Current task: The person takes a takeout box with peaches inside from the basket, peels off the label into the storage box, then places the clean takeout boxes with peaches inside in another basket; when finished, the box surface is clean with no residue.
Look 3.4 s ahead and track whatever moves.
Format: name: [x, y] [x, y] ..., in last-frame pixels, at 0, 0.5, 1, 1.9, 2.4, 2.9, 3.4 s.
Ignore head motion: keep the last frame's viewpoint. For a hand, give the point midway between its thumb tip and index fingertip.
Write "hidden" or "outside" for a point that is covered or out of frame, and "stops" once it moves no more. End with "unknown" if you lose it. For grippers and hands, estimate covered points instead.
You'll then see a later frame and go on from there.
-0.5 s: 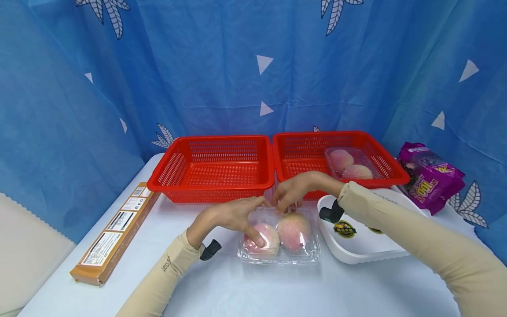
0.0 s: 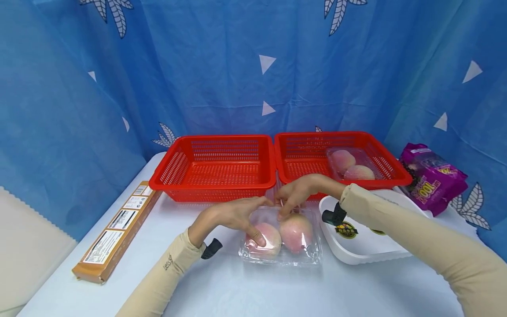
clear plastic box with two peaches: [280, 237] [283, 243] [287, 240] [315, 195] [313, 148] [310, 148] hidden
left hand: [269, 226] [271, 227] [272, 214] [275, 170] [283, 171] [283, 172] unknown
right hand: [281, 217] [285, 223] [290, 223] [332, 182] [331, 141] [324, 142] unknown

